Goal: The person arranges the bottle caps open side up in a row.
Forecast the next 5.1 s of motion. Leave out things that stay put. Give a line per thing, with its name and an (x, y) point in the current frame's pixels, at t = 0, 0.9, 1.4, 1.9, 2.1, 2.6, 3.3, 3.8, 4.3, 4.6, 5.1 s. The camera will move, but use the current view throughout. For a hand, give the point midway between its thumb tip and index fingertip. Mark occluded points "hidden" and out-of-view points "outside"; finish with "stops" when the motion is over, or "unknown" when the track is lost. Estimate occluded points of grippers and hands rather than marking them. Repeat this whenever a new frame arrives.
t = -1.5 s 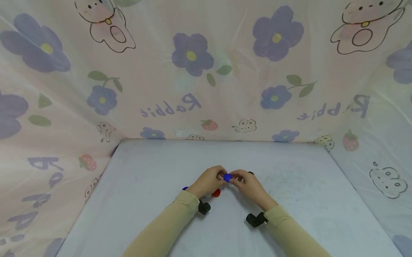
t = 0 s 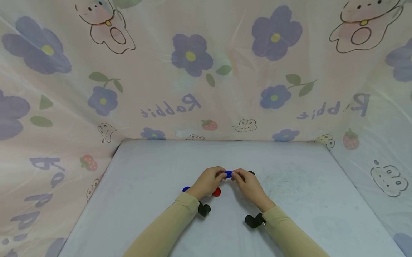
blue bottle cap: (229, 174) (228, 175) (228, 175) (228, 177) (228, 181) (226, 189) stops
left hand: (229, 176) (228, 174) (229, 175) (228, 179) (228, 184) (226, 193) (225, 196) (225, 195) (234, 188) (243, 183) (250, 181)
right hand: (233, 175) (232, 177) (232, 177) (232, 179) (231, 184) (228, 193) (228, 194) (228, 195) (242, 188) (253, 182) (258, 177)

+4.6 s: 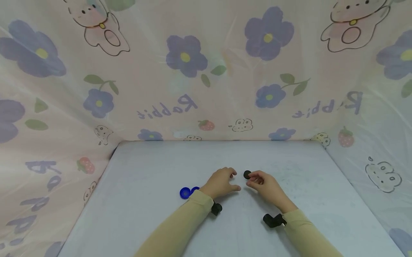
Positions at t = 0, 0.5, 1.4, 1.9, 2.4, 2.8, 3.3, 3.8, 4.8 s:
black bottle cap: (247, 174) (247, 174) (243, 177) (234, 178) (232, 178) (232, 176) (232, 177) (231, 176) (230, 185)
left hand: (241, 183) (247, 181) (243, 181) (235, 181) (233, 180) (233, 177) (233, 178) (231, 176) (232, 188)
right hand: (250, 181) (255, 176) (247, 180) (239, 180) (236, 180) (237, 178) (237, 178) (235, 178) (234, 188)

